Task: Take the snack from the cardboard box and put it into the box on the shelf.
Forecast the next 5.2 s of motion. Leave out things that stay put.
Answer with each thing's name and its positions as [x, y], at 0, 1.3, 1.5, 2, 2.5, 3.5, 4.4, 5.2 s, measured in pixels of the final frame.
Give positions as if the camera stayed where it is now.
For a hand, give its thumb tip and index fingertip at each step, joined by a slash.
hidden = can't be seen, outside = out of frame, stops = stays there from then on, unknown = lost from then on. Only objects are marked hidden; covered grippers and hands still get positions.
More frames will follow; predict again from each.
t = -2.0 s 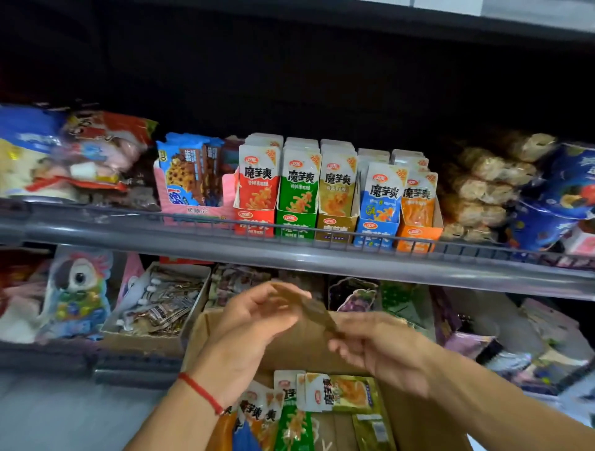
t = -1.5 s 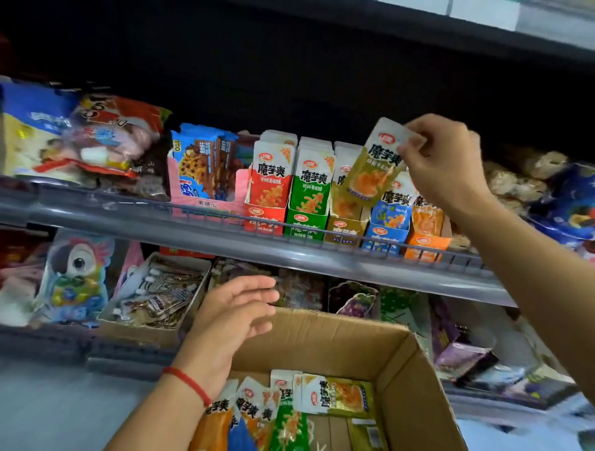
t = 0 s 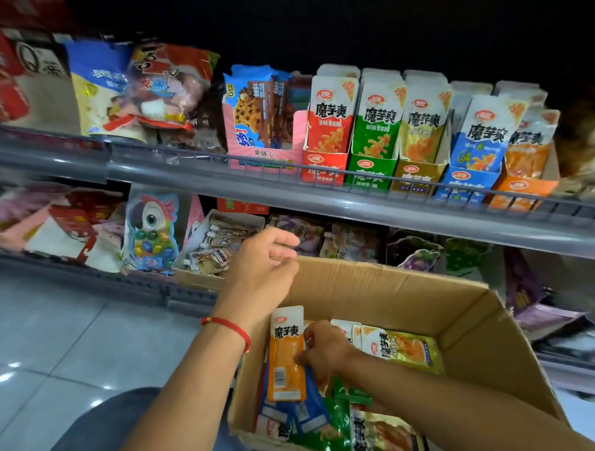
orange snack packet: [287, 353] [409, 306] [410, 310] [555, 199] [543, 136] [529, 148] stops
blue snack packets: [296, 400] [398, 296] [388, 295] [384, 278] [382, 276] [392, 277] [417, 304] [462, 293]
left hand: [291, 259]/[301, 240] [399, 297]/[410, 279] [406, 321]/[407, 285] [377, 280]/[387, 264] [378, 281]/[384, 262] [395, 297]/[385, 257] [417, 309]/[419, 272] [449, 243]/[458, 238]
right hand: [296, 357]/[300, 347] [416, 299]/[413, 262] [415, 299]/[438, 249] outside [573, 100]/[578, 87] [476, 230]/[477, 214] [422, 277]/[437, 251] [449, 295]/[430, 287]

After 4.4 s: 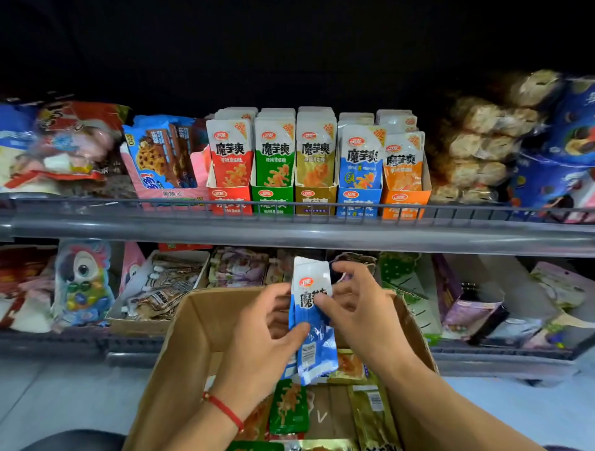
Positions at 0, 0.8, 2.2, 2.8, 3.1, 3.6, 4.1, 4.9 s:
blue snack packets: [312, 321] [343, 304] [374, 148] [364, 162] stops
pair of gold snack packets: [346, 367] [346, 367] [346, 367] [346, 367] [346, 367] [334, 365] [298, 328] [286, 323]
left hand: [310, 326]/[306, 290] [327, 259]/[333, 253] [372, 107]/[370, 109] [347, 159]/[353, 115] [294, 342]/[312, 320] [257, 355]/[269, 332] [324, 349]/[306, 299] [292, 324]/[293, 298]
right hand: [318, 294]/[331, 266] [328, 308]/[320, 303] [372, 189]/[385, 162] [403, 211]/[394, 199] [348, 338]/[340, 330] [324, 380]/[321, 358] [303, 305]/[293, 307] [294, 300]/[307, 292]

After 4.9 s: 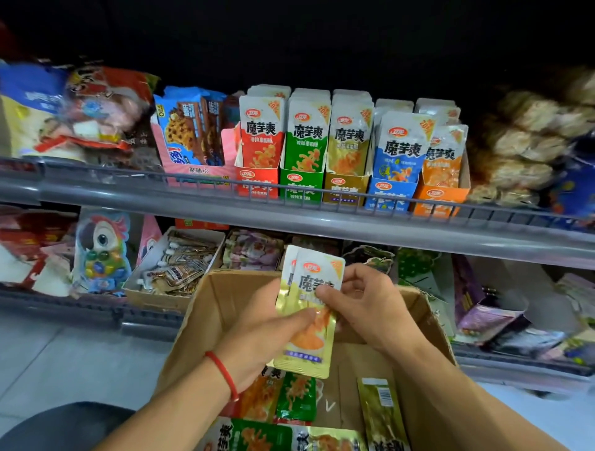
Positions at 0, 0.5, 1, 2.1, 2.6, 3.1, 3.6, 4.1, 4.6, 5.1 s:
pair of gold snack packets: [309, 312] [337, 307] [357, 100] [348, 144] stops
green snack packet: [297, 393] [297, 393] [297, 393] [297, 393] [295, 375] [326, 365] [314, 386] [333, 338] [290, 301] [312, 115]
gold snack packet: hidden hidden hidden hidden hidden [305, 379] [298, 395] [308, 339] [277, 270] [224, 254]
left hand: [315, 313]/[317, 287] [332, 272]/[337, 256] [346, 66]/[351, 57] [292, 281]/[310, 264] [273, 326]/[282, 303] [264, 318]/[272, 294] [277, 329]/[285, 304] [298, 316]/[285, 308] [289, 270]/[286, 267] [221, 233]/[221, 236]
right hand: [318, 289]/[331, 282] [330, 289]/[342, 274] [410, 217]/[417, 207] [336, 312]/[336, 311] [266, 391]/[314, 338] [315, 378]/[329, 353] [289, 397]/[323, 352] [306, 349]/[314, 330] [309, 249]/[326, 229] [330, 63]/[340, 73]

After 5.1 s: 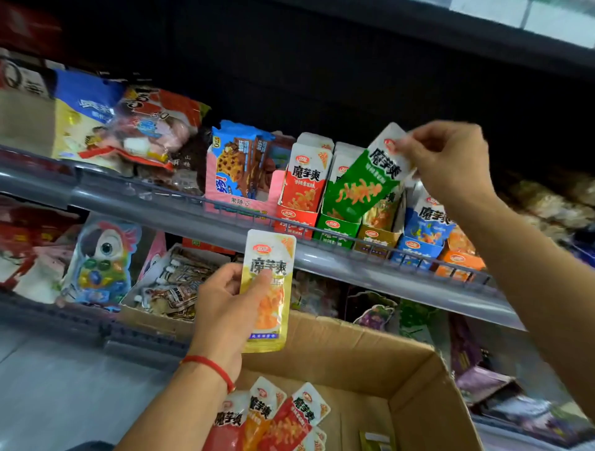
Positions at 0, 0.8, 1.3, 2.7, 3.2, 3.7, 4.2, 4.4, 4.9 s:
green snack packet: [371, 177] [348, 197] stops
gold snack packet: [266, 291] [294, 289] [361, 281] [376, 201] [385, 204] stops
red snack packets: [294, 420] [294, 420] [294, 420] [294, 420] [294, 420] [294, 420] [271, 443] [272, 434] [329, 397]
left hand: [269, 272]/[266, 274] [285, 277]/[288, 274] [357, 241]/[370, 240] [368, 192]/[377, 163] [370, 201]/[387, 184] [294, 409]/[303, 389] [293, 378]/[302, 357] [294, 374]/[297, 355] [344, 361]/[349, 355]
right hand: [394, 137]/[399, 146] [320, 262]/[323, 273] [394, 309]/[393, 300] [424, 296]/[419, 289] [415, 314]/[406, 308] [325, 429]/[312, 406] [292, 438]/[284, 412] [310, 416]/[294, 403] [376, 378]/[357, 348]

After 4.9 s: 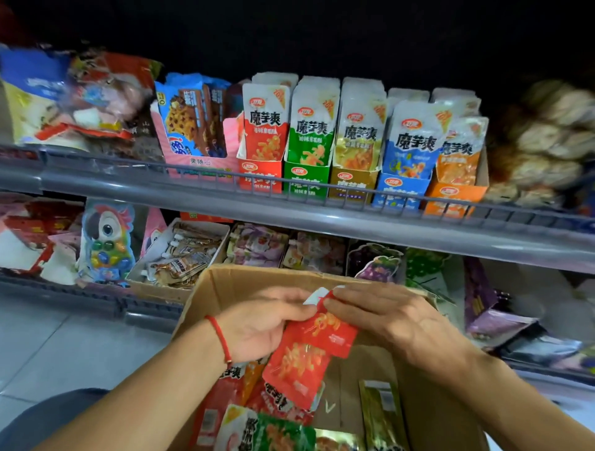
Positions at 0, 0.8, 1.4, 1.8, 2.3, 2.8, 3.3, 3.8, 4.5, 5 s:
red snack packets: [310, 349] [328, 343] [325, 318] [282, 117] [266, 127] stops
red snack packets: [282, 402] [282, 402] [282, 402] [282, 402] [282, 402] [282, 402] [277, 393] [288, 370] [314, 313] [314, 332]
left hand: [318, 313]/[328, 307] [335, 342]/[339, 295] [317, 334]/[320, 301] [220, 241]/[214, 220] [200, 235]/[197, 209] [214, 268]/[223, 252] [240, 295]/[250, 282] [269, 313]/[278, 294] [313, 332]/[305, 296] [306, 363]/[314, 325]
right hand: [356, 327]/[330, 299] [342, 323]/[345, 279] [330, 305]/[336, 287] [295, 103]/[308, 83] [265, 124]/[263, 79] [256, 249]/[252, 246] [283, 390]/[281, 354] [302, 342]/[295, 328] [345, 296]/[350, 279] [326, 290]/[330, 296]

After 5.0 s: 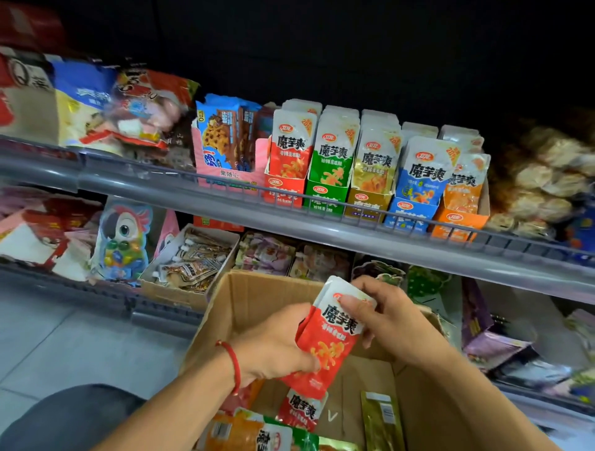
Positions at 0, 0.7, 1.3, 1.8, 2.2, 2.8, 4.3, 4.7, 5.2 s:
red snack packets: [327, 338] [303, 157] [291, 148] [287, 147] [287, 147] [287, 147] [287, 147] hidden hidden
red snack packet: [232, 381] [232, 381] [232, 381] [232, 381] [232, 381] [264, 349] [324, 262] [289, 126] [279, 146]
orange snack packet: [260, 365] [260, 365] [260, 365] [260, 365] [254, 361] hidden [244, 256] [223, 243] [220, 237]
left hand: [320, 365]/[328, 331] [245, 261]/[239, 240] [230, 256]/[225, 230] [234, 270]/[235, 245] [239, 275]/[241, 251] [257, 285]/[263, 265] [239, 264]/[247, 245] [221, 253]/[228, 237] [220, 243]/[227, 230]
right hand: [342, 299]/[345, 305] [304, 154]/[319, 133] [289, 147]/[296, 110] [271, 209]/[275, 207] [245, 381]/[268, 338] [272, 339]/[277, 325] [335, 256]/[333, 253] [304, 97]/[332, 105] [276, 134]/[284, 107]

